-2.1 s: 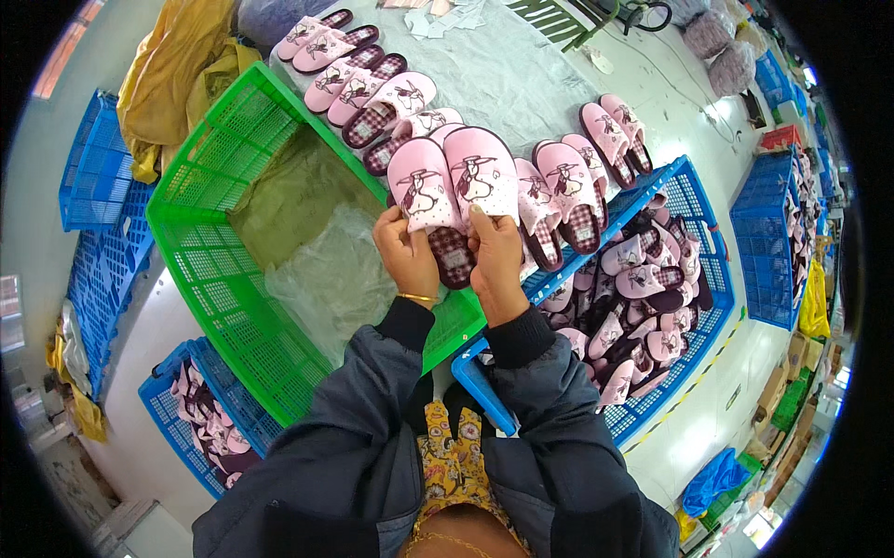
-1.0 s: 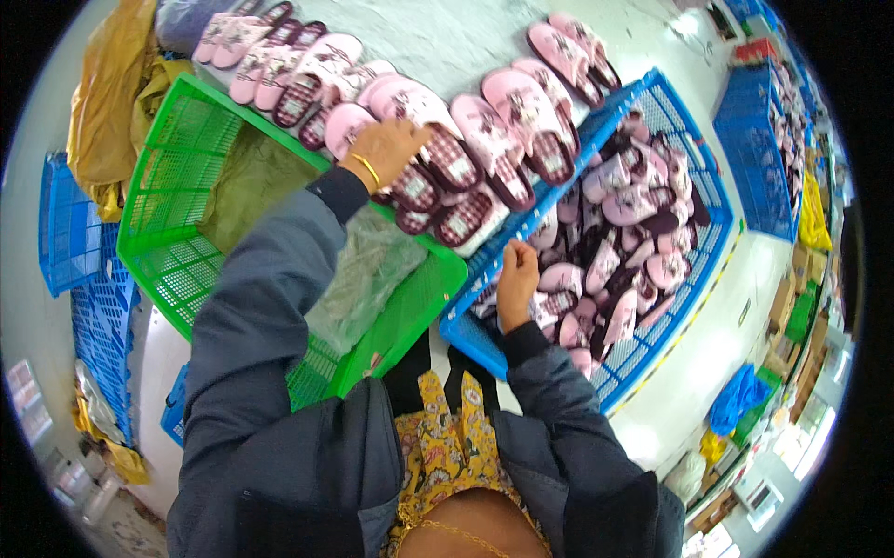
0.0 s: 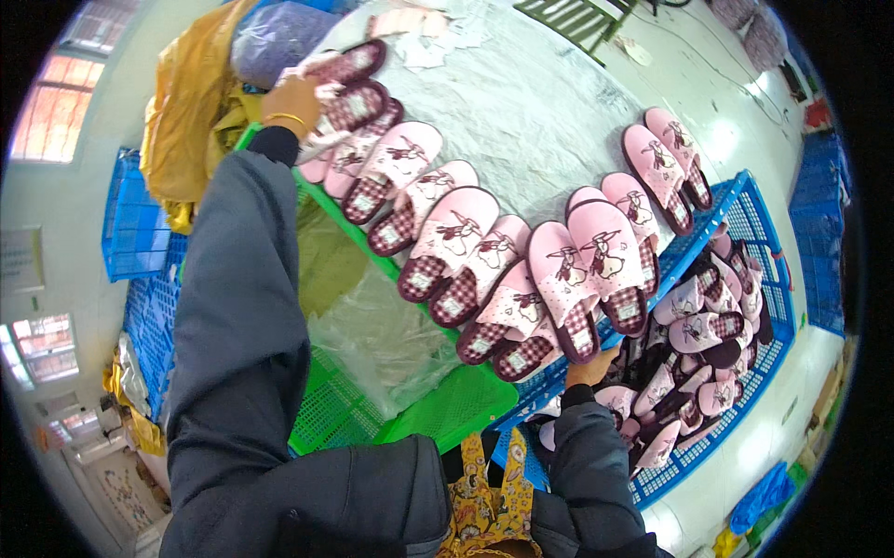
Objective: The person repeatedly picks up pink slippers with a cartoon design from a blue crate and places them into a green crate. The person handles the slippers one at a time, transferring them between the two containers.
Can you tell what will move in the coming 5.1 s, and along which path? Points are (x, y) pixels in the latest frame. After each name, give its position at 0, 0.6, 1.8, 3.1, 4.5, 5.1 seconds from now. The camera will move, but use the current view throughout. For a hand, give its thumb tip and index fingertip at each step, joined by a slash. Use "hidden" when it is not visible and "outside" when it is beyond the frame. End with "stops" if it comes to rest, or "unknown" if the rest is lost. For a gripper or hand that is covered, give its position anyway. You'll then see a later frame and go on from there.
pair of pink cartoon slippers: (335, 92) (289, 87) hidden hidden hidden hidden
pink cartoon slipper: hidden hidden (641, 368) (651, 439) (624, 488) hidden
pink cartoon slipper: hidden hidden (656, 446) (656, 446) (647, 480) (638, 503)
left hand: (309, 94)/(307, 90) (272, 83)/(280, 71) (599, 329)/(603, 313) (612, 370)/(611, 359) (592, 422)/(592, 412) (643, 440)/(644, 426)
right hand: (594, 338)/(619, 337) (584, 334)/(599, 337) (569, 494)/(575, 493) (574, 496)/(574, 496) (639, 476)/(637, 474) (622, 492)/(622, 489)

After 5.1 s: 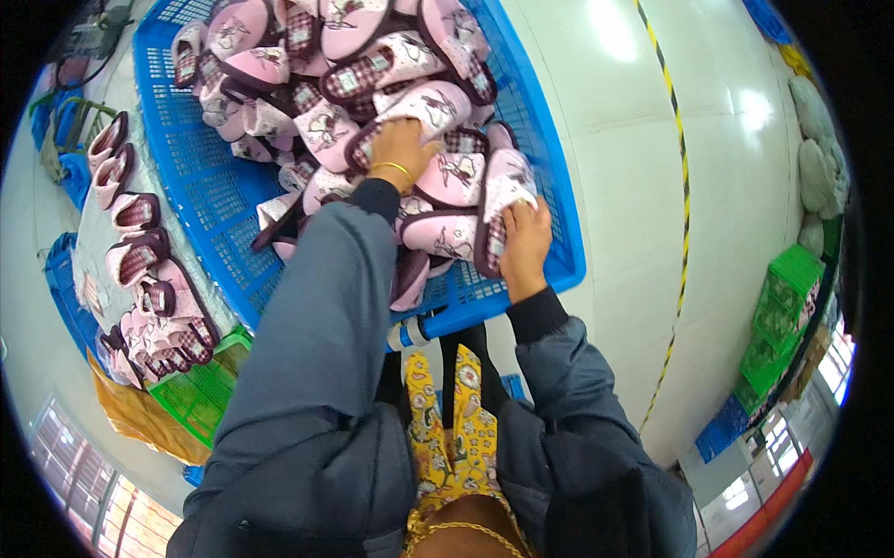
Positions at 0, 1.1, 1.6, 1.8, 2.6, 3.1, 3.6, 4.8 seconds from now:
pink cartoon slipper: (506, 202) (482, 186) stops
pink cartoon slipper: (419, 114) (300, 172) (295, 167) (290, 180) (300, 223) (242, 252) (238, 271) (232, 262)
pink cartoon slipper: (454, 170) (449, 194) (438, 168) (410, 189) (387, 212) stops
pink cartoon slipper: hidden (346, 115) (346, 115) (346, 115) (408, 131) (451, 169) (440, 148) (440, 148)
pink cartoon slipper: hidden hidden hidden hidden hidden hidden (360, 185) (296, 162)
left hand: (434, 144)/(415, 137) (305, 198)/(307, 189) (307, 180)/(314, 174) (307, 194)/(315, 186) (305, 231)/(317, 230) (265, 271)/(264, 264) (258, 299)/(254, 287) (268, 290)/(264, 280)
right hand: (518, 203)/(532, 192) (427, 148)/(431, 150) (461, 157)/(455, 157) (450, 177)/(447, 182) (434, 123)/(427, 101) (477, 137)/(475, 124) (403, 116)/(419, 114) (301, 167)/(312, 149)

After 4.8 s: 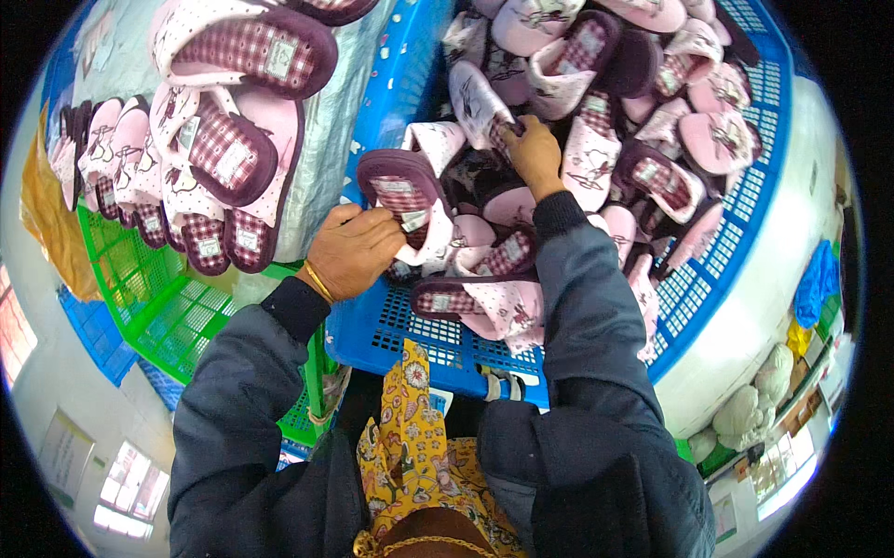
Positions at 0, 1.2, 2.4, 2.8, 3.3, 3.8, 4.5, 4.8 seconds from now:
pink cartoon slipper: (408, 202) (579, 273) (566, 266) (566, 266) (566, 266) (566, 266) (591, 270) (604, 281)
pink cartoon slipper: (483, 109) (588, 284) (610, 309) (610, 309) (610, 309) (610, 309) (646, 304) (652, 311)
pink cartoon slipper: hidden hidden (475, 156) (490, 163) (487, 159) (473, 164) (599, 221) (599, 221)
left hand: (390, 252)/(399, 239) (555, 278)/(559, 277) (396, 249)/(399, 239) (409, 251)/(412, 242) (404, 247)/(409, 242) (396, 236)/(402, 224) (399, 223)/(398, 215) (417, 261)/(415, 253)
right hand: (501, 130)/(520, 123) (563, 324)/(562, 324) (453, 184)/(456, 184) (455, 181)/(459, 183) (482, 162)/(462, 160) (468, 192)/(466, 202) (600, 315)/(622, 314) (613, 309)/(622, 315)

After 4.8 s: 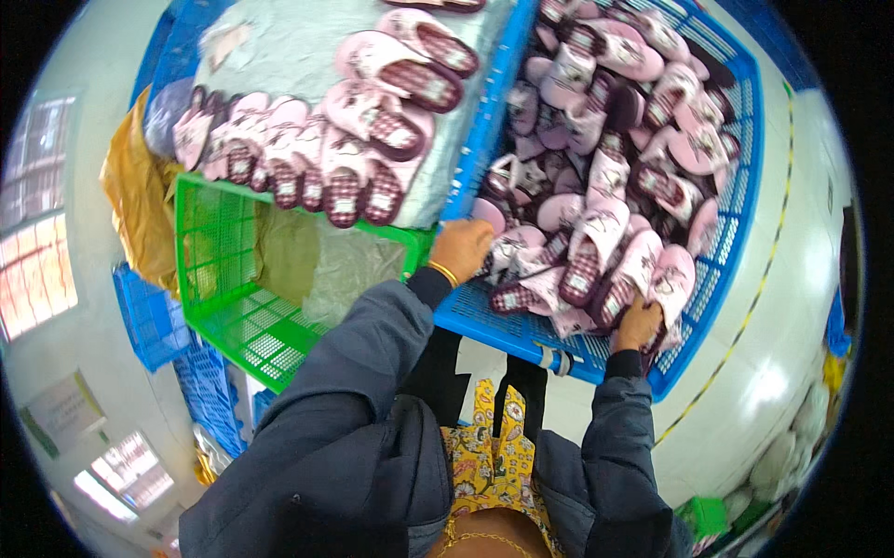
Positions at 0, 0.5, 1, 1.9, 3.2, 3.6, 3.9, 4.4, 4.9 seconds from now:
pink cartoon slipper: (629, 276) (560, 246) (230, 175) (199, 178) hidden hidden hidden hidden hidden
pink cartoon slipper: (670, 290) (618, 218) (201, 130) (177, 186) hidden hidden hidden hidden hidden
pink cartoon slipper: hidden hidden hidden hidden (563, 197) (563, 203) (559, 201) (552, 188) (473, 189)
left hand: (484, 238)/(481, 234) (461, 285)/(457, 263) (334, 298)/(333, 290) (340, 292)/(343, 288) (472, 231)/(472, 225) (471, 231)/(471, 224) (471, 229)/(471, 225) (471, 228)/(470, 225) (466, 228)/(462, 224)
right hand: (637, 290)/(646, 298) (590, 266)/(598, 265) (237, 140)/(241, 133) (235, 159)/(230, 148) (551, 200)/(556, 194) (556, 209)/(560, 202) (556, 212)/(558, 202) (546, 203)/(548, 194) (516, 200)/(524, 194)

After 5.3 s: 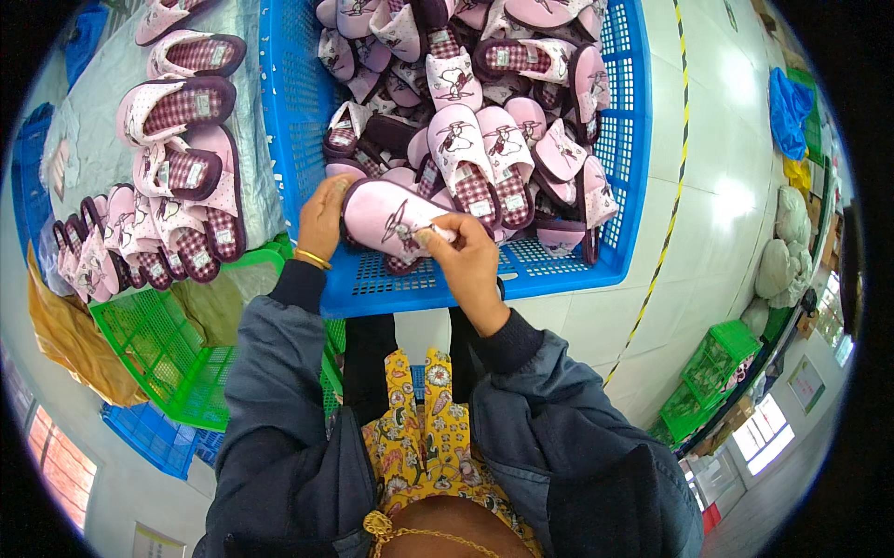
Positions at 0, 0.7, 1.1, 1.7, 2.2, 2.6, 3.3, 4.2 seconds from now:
pink cartoon slipper: (398, 220) (430, 197) (430, 197) (430, 197) (428, 193) (411, 196) (343, 213) (151, 216)
pink cartoon slipper: hidden hidden (406, 129) (413, 136) (396, 123) (386, 122) (329, 187) (103, 231)
left hand: (339, 183)/(354, 180) (336, 190)/(332, 180) (343, 192)/(340, 191) (337, 200)/(335, 193) (406, 183)/(381, 175) (380, 207)/(374, 205) (341, 276)/(329, 275) (231, 350)/(223, 351)
right hand: (423, 235)/(435, 228) (448, 191)/(454, 176) (411, 106)/(420, 106) (404, 126)/(423, 129) (410, 130)/(418, 110) (405, 141)/(413, 116) (351, 237)/(334, 196) (108, 222)/(99, 241)

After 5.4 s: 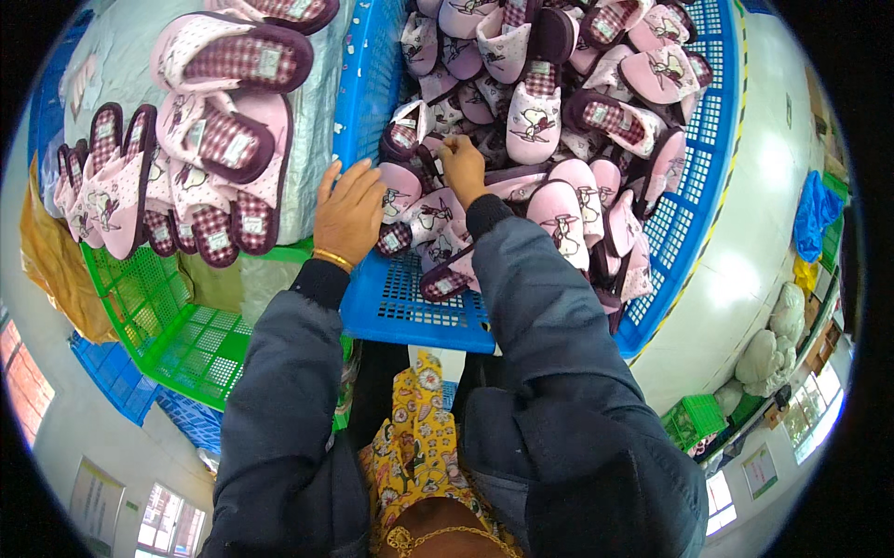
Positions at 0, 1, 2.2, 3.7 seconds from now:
pink cartoon slipper: (439, 153) (435, 200) (519, 268) (517, 264)
right hand: (440, 146)/(448, 141) (461, 228)/(466, 208) (546, 295)/(551, 274) (494, 127)/(496, 130)

